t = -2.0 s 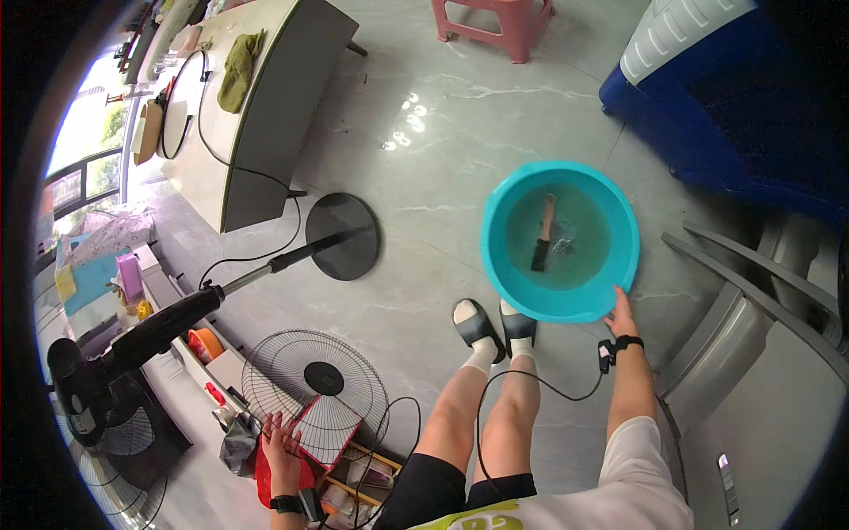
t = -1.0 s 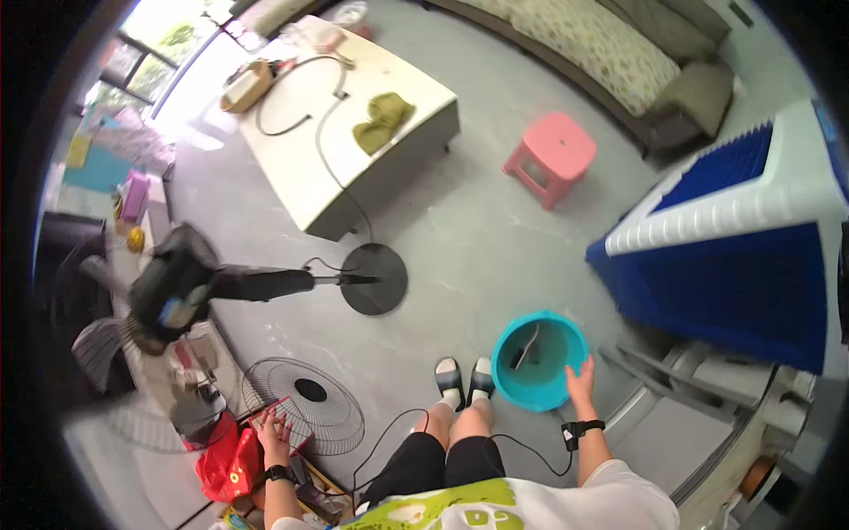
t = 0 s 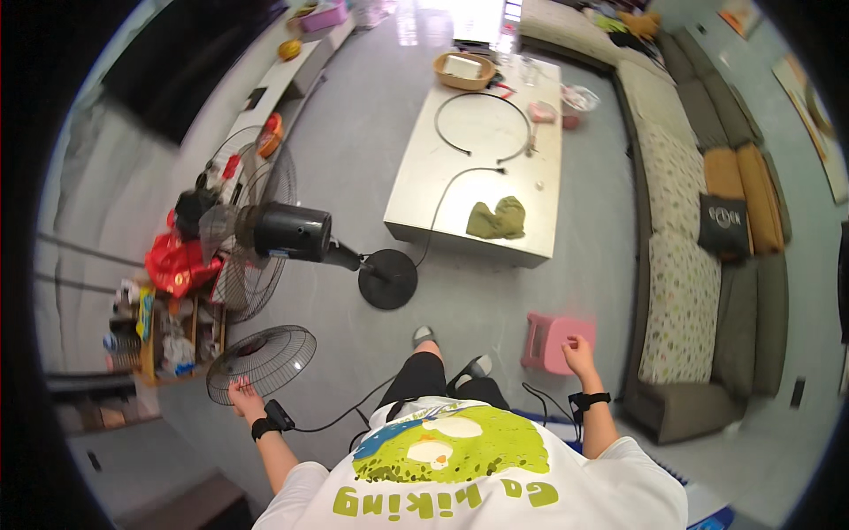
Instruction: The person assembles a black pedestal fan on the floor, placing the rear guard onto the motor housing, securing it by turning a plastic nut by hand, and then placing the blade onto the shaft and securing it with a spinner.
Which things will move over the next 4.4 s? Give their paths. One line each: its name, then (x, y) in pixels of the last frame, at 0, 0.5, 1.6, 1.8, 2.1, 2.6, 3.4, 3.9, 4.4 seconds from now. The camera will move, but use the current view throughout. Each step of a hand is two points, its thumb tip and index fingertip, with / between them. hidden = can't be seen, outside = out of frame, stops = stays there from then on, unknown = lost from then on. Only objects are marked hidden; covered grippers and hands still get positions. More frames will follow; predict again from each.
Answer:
black wire front fan guard: (261, 362) (300, 389) (351, 443) (356, 445) (362, 439) (356, 436) (427, 449) (447, 449) (453, 444)
black pedestal fan: (292, 235) (292, 235) (302, 221) (304, 220) (314, 229) (345, 267) (391, 284) (468, 296) (477, 308)
left hand: (236, 383)/(233, 378) (287, 424)/(284, 422) (365, 478)/(358, 479) (370, 478)/(362, 479) (376, 476)/(368, 479) (380, 473)/(370, 477) (446, 472)/(435, 476) (455, 470)/(441, 474) (464, 468)/(449, 470)
right hand: (561, 341)/(567, 334) (483, 266)/(481, 248) (316, 258)/(308, 240) (318, 258)/(312, 243) (317, 254)/(313, 240) (318, 263)/(303, 243) (422, 309)/(407, 296) (475, 317)/(466, 312) (487, 320)/(476, 316)

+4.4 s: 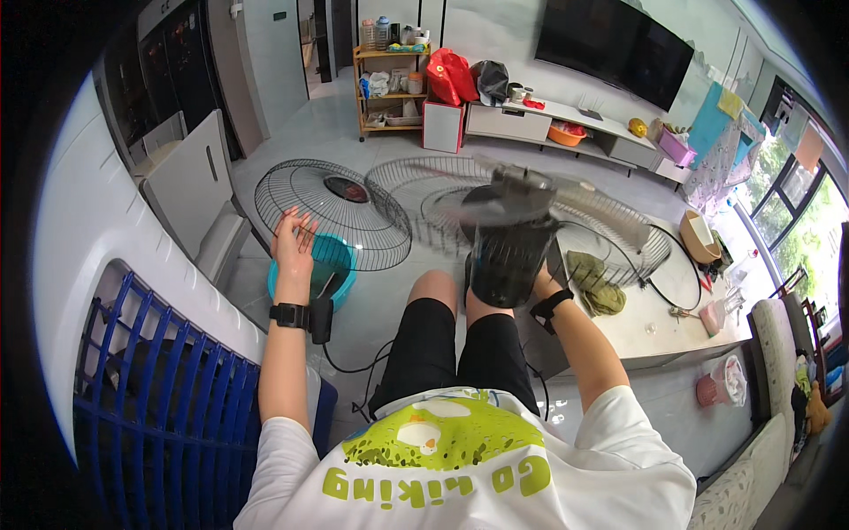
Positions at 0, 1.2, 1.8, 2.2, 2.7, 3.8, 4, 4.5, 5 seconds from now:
black wire front fan guard: (333, 212) (312, 255) (315, 270) (314, 265) (320, 224) (479, 315) (476, 323) (473, 325) (464, 326)
black pedestal fan: (515, 238) (460, 318) (475, 323) (480, 323) (479, 322) (486, 281) (484, 285) (485, 285) (483, 278)
left hand: (297, 219)/(296, 207) (280, 255)/(278, 246) (280, 267)/(279, 259) (278, 262)/(277, 253) (260, 239)/(260, 217) (396, 314)/(382, 292) (400, 328)/(387, 306) (401, 326)/(384, 304) (378, 283)/(374, 273)
right hand: (501, 263)/(506, 238) (494, 293)/(482, 273) (563, 308)/(556, 304) (559, 312)/(551, 310) (575, 290)/(576, 279) (571, 303)/(575, 300) (562, 309)/(572, 305) (556, 311)/(562, 303) (540, 318)/(548, 312)

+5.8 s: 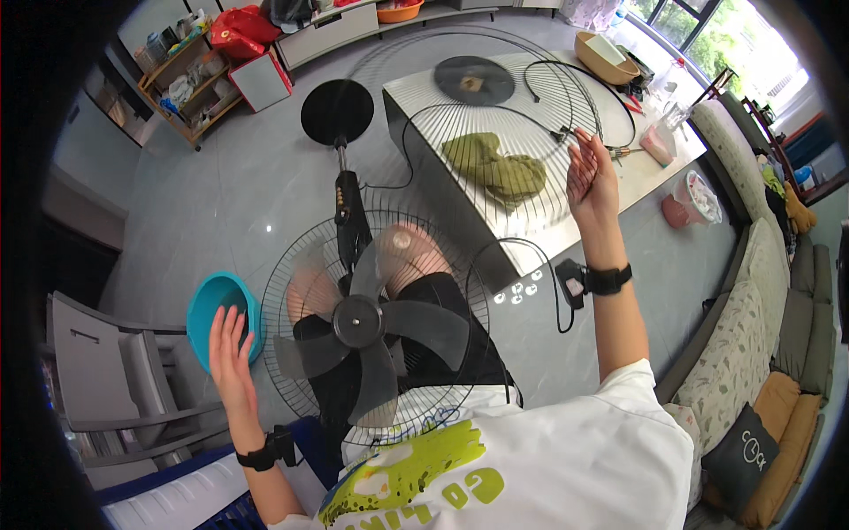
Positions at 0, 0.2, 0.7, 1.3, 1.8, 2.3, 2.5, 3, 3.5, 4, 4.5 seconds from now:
black wire front fan guard: (471, 119) (509, 105) (506, 107) (496, 111) stops
black pedestal fan: (356, 307) (356, 307) (356, 307) (356, 307) (358, 311) (348, 321) stops
translucent plastic spinner cap: (591, 189) (591, 189) (591, 189) (506, 223) (332, 302) (327, 337) (318, 331) (330, 332) (340, 328) (327, 331) (328, 330)
left hand: (224, 334)/(223, 308) (222, 355)/(221, 337) (239, 371)/(238, 360) (262, 367)/(256, 353) (281, 356)/(278, 343) stops
right hand: (594, 140)/(575, 133) (579, 121)/(573, 121) (550, 140)/(560, 147) (596, 197)/(602, 191) (390, 286)/(361, 275) (367, 323)/(346, 320) (361, 316)/(340, 312) (371, 320)/(351, 314) (355, 318)/(367, 295) (360, 329)/(357, 308) (352, 330)/(338, 299)

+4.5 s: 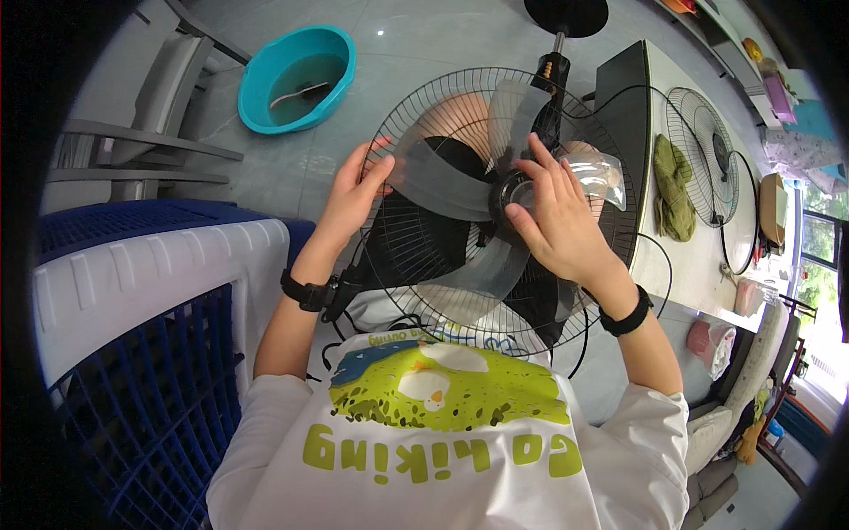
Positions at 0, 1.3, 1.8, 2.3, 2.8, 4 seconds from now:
translucent plastic spinner cap: (525, 196) (554, 188) (549, 190) (526, 200) stops
right hand: (517, 207)/(530, 166) (558, 204)/(558, 173) (558, 206)/(550, 171) (543, 214)/(534, 184) (519, 208)/(538, 189) (518, 211)/(545, 197)

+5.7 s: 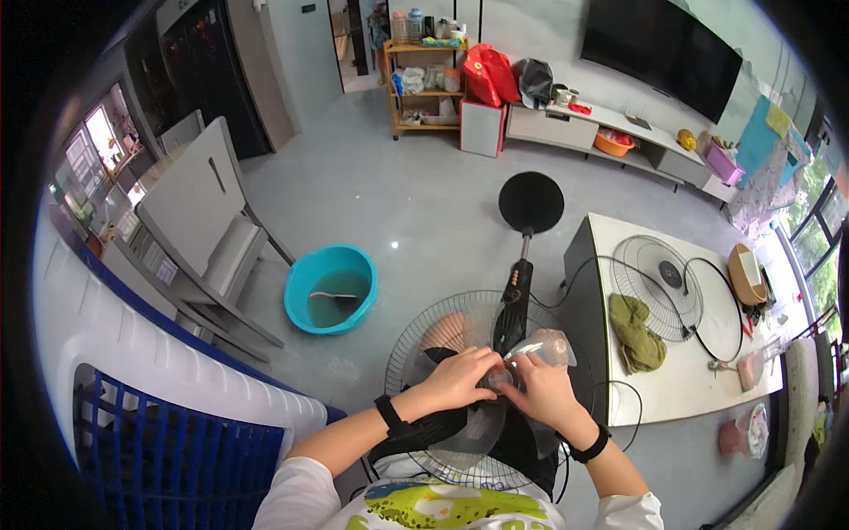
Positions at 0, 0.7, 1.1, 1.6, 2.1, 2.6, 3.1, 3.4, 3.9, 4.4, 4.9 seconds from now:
black pedestal fan: (501, 342) (502, 346) (506, 346) (501, 347) (495, 351) (493, 356) (495, 355) (492, 368) (490, 378) (480, 379) (480, 379)
translucent plastic spinner cap: (500, 379) (499, 376) (497, 378) (498, 377) (493, 376) (493, 378) (497, 380) (512, 366) (504, 372) (494, 377) (496, 376)
left hand: (494, 394)/(498, 368) (493, 387)/(504, 366) (489, 386)/(507, 342) (485, 387)/(505, 345) (482, 391)/(503, 341) (483, 393)/(504, 342) (483, 390)/(504, 350) (482, 390)/(493, 364) (476, 393)/(486, 374) (475, 389)/(479, 370) (476, 390)/(483, 366)
right hand: (501, 386)/(515, 376) (505, 389)/(516, 375) (508, 388)/(500, 372) (500, 385)/(505, 366) (507, 392)/(511, 362) (515, 393)/(510, 368) (504, 393)/(497, 371) (518, 367)/(513, 355) (512, 377)/(504, 359) (512, 383)/(495, 370) (507, 385)/(502, 371)

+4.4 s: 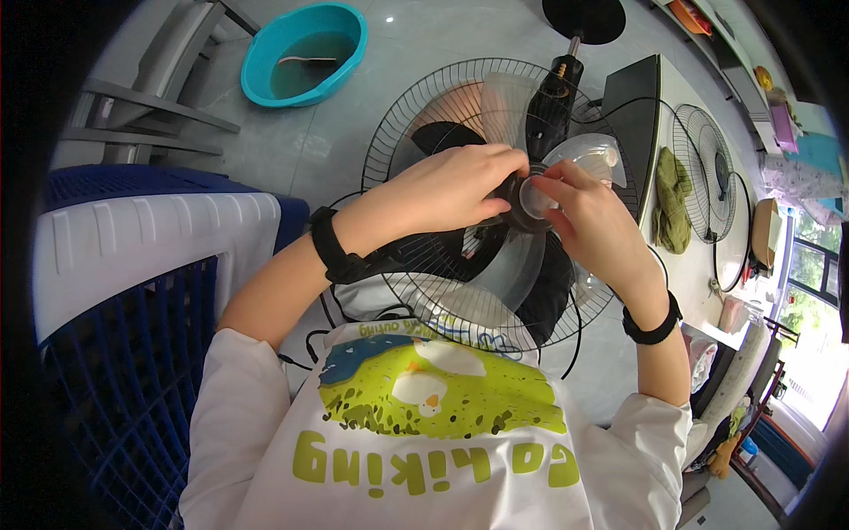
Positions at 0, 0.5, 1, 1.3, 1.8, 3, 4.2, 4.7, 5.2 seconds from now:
black pedestal fan: (515, 193) (512, 192) (512, 194) (511, 193) (518, 193) (520, 194) (528, 199) (532, 205) (532, 205)
translucent plastic spinner cap: (536, 196) (538, 195) (540, 194) (539, 195) (539, 197) (539, 193) (585, 175) (571, 195) (570, 187)
left hand: (504, 206)/(515, 178) (504, 207)/(522, 174) (506, 208)/(522, 176) (525, 219)/(526, 177) (527, 212)/(532, 180) (527, 212)/(544, 164) (548, 193)/(545, 163) (567, 197)/(553, 189) (523, 170)/(529, 152)
right hand: (559, 214)/(542, 188) (550, 214)/(549, 191) (535, 203)/(552, 188) (532, 195)/(555, 187) (548, 213)/(561, 194) (548, 213)/(557, 194) (607, 182)/(582, 173) (595, 202)/(572, 177) (581, 203)/(580, 172)

